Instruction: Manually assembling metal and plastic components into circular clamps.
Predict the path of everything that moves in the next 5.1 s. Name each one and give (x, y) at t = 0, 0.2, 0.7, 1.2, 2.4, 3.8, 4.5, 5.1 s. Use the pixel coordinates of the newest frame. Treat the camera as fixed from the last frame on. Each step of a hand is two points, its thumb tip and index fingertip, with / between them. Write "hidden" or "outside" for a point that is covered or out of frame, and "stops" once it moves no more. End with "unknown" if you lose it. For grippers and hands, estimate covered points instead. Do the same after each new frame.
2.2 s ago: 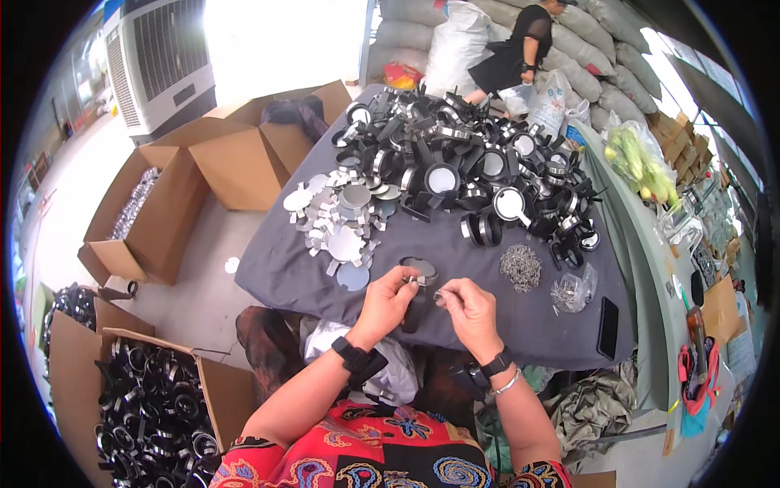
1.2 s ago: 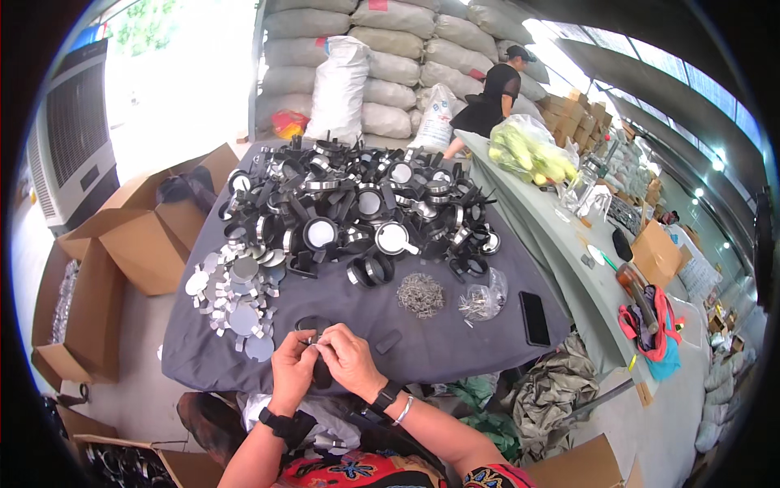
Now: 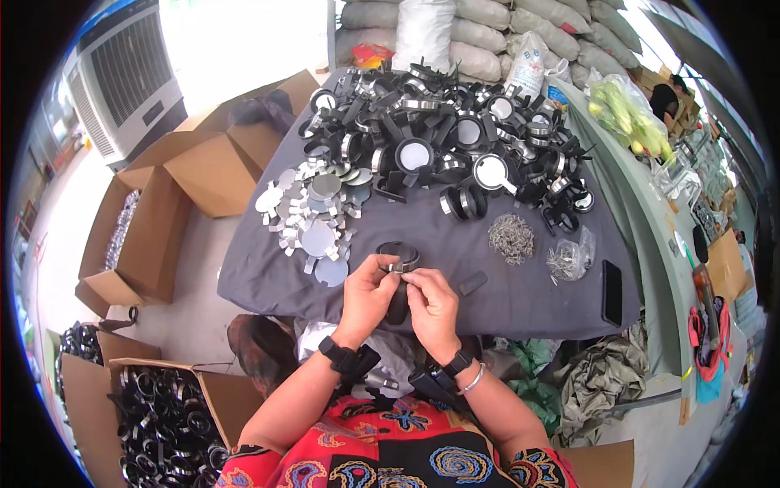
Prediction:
black and steel ring with handle: (397, 259) (398, 259) (399, 259) (394, 259) (396, 260) (396, 265) (398, 266) (391, 274)
small flat dark plastic tool: (472, 283) (472, 283) (472, 283) (472, 283) hidden hidden (469, 290) (394, 286)
left hand: (394, 274)/(397, 263) (395, 275)/(398, 264) (396, 273)/(399, 264) (391, 272)/(393, 262) (398, 272)/(398, 260) (396, 276)/(398, 267) (390, 278)/(385, 274) (386, 276)/(383, 275)
right hand: (411, 285)/(408, 275) (412, 287)/(409, 276) (414, 286)/(409, 276) (556, 280)/(557, 278) (462, 276)/(460, 273) (400, 287)/(411, 259) (476, 294)/(475, 284) (404, 287)/(406, 276)

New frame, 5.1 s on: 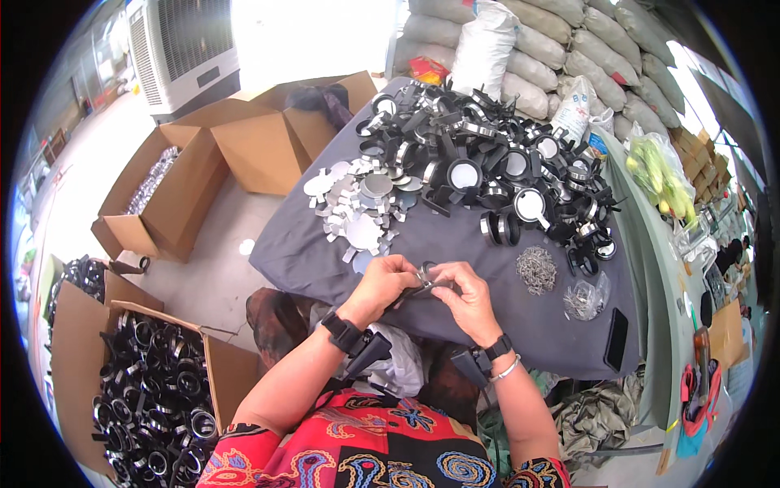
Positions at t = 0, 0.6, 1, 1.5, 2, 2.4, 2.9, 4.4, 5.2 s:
black and steel ring with handle: (423, 278) (422, 277) (431, 269) (425, 175) hidden hidden hidden hidden hidden
black and steel ring with handle: hidden hidden hidden hidden hidden hidden (179, 299) hidden (434, 266)
small flat dark plastic tool: (423, 290) (416, 275) (488, 287) (480, 294) (504, 284) (515, 291) (431, 290) hidden hidden
left hand: (418, 279)/(415, 278) (416, 289)/(407, 277) (419, 266)/(412, 270) (432, 190)/(420, 170) (163, 369)/(167, 372) (202, 371)/(199, 366) (163, 303)/(162, 297) (440, 306)/(441, 292) (433, 289)/(432, 258)
right hand: (433, 292)/(437, 283) (419, 278)/(421, 272) (489, 289)/(494, 289) (474, 298)/(479, 298) (505, 282)/(506, 271) (514, 287)/(516, 275) (450, 298)/(446, 288) (378, 249)/(384, 239) (470, 302)/(473, 300)

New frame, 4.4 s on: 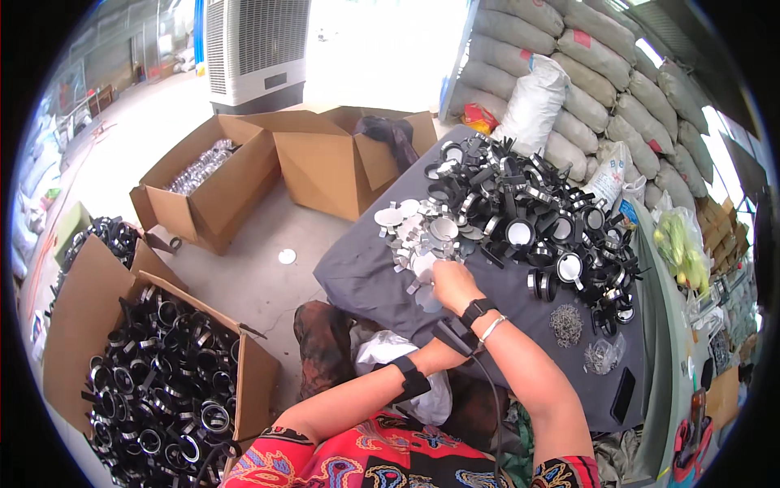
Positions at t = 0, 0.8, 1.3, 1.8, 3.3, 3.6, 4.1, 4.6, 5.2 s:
round metal lid with tab: hidden (510, 321) (490, 315) (483, 305) stops
left hand: (481, 345)/(483, 333) (478, 329)/(480, 301) (479, 334)/(480, 293) (480, 333)/(487, 308) (474, 314)/(479, 309) stops
right hand: (432, 286)/(438, 278) (506, 345)/(509, 344) (496, 317)/(501, 317) (487, 325)/(489, 321) (581, 365)/(582, 365) (557, 341)/(564, 341) (563, 343)/(563, 343) (565, 339)/(568, 335) (572, 340)/(570, 341)

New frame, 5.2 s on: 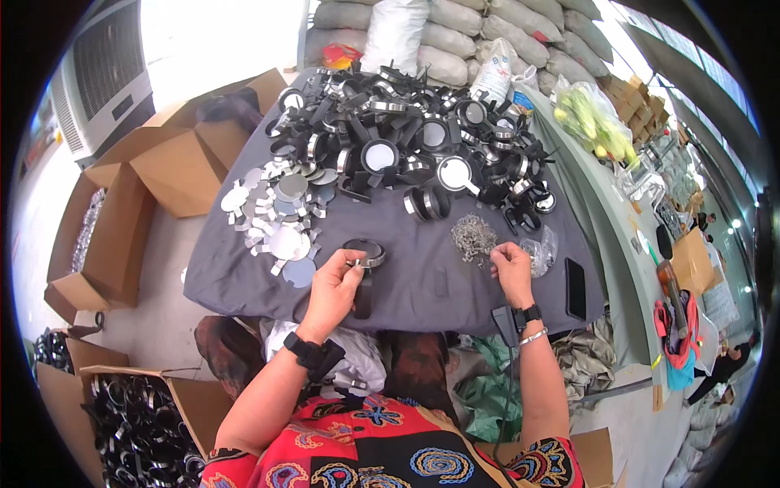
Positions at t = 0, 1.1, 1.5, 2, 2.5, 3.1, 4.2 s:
right hand: (493, 252)/(492, 254) (480, 233)/(486, 214) (485, 235)/(493, 218) (472, 262)/(476, 261) (463, 284)/(470, 282) (467, 286)/(472, 280) (449, 244)/(447, 244)

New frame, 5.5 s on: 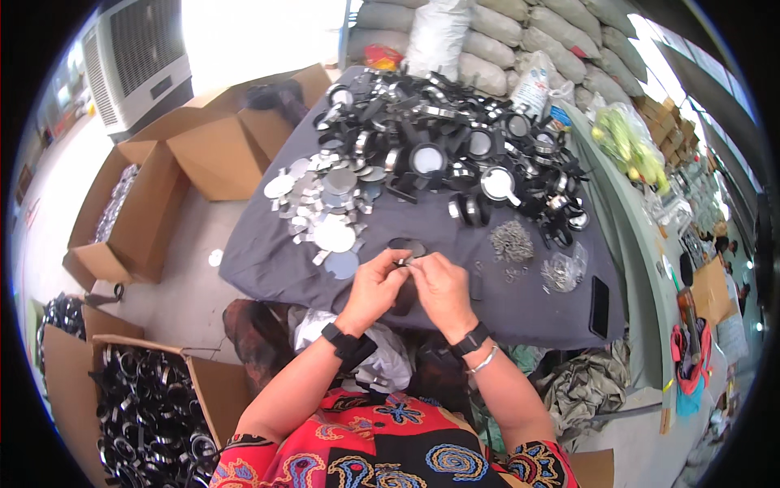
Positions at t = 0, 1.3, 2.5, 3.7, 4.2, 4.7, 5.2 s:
black and steel ring with handle: (406, 253) (404, 251) (413, 258) (402, 253) (400, 259) (409, 259) (414, 268)
round metal lid with tab: (407, 248) (406, 246) (414, 254) (404, 248) (401, 255) (411, 255) (415, 264)
left hand: (404, 268)/(410, 256) (397, 264)/(403, 255) (408, 268)/(411, 255) (398, 264)/(402, 257) (394, 267)/(399, 260) (403, 266)/(392, 258) (399, 273)/(396, 271)
right hand: (415, 267)/(417, 264) (551, 287)/(552, 287) (531, 276)/(530, 271) (418, 260)/(418, 264) (406, 269)/(422, 257) (424, 267)/(434, 254) (469, 285)/(478, 268)

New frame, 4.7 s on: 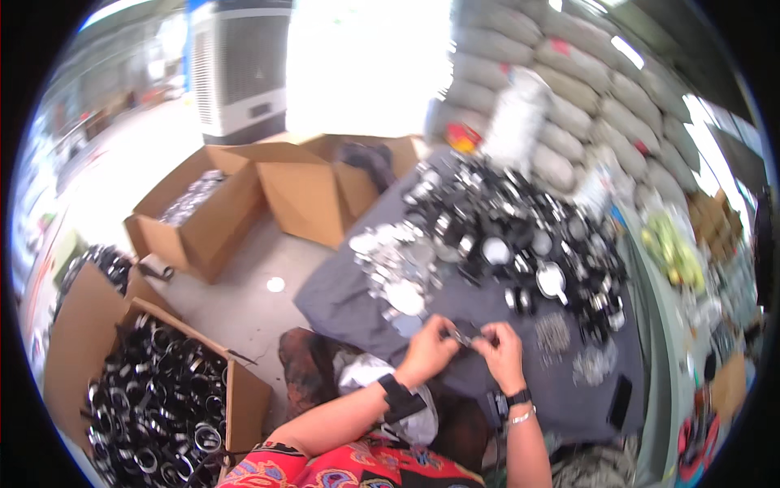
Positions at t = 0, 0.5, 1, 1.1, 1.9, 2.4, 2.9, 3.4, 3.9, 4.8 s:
black and steel ring with handle: (463, 333) (466, 341) (463, 338) (461, 336) (458, 337) (476, 322) (498, 253) hidden hidden hidden
round metal lid with tab: (466, 329) (468, 338) (465, 335) (464, 332) (473, 324) (479, 319) hidden hidden hidden hidden
small flat dark plastic tool: (517, 364) (517, 364) (472, 351) (465, 344) (464, 330) (502, 362) (500, 363) (505, 370) (513, 361) hidden
left hand: (456, 338)/(449, 329) (452, 343)/(450, 341) (450, 340)/(449, 341) (452, 338)/(451, 338) (458, 347)/(445, 337) (463, 316)/(457, 321) (500, 272)/(497, 257) (161, 368)/(158, 368) (193, 415)/(188, 413) (316, 314)/(306, 313)
right hand: (474, 342)/(485, 333) (508, 366)/(519, 352) (470, 358)/(473, 353) (468, 348)/(473, 339) (460, 337)/(460, 332) (498, 365)/(501, 366) (495, 365)/(499, 367) (503, 365)/(506, 361) (518, 355)/(520, 344) (463, 344)/(473, 317)

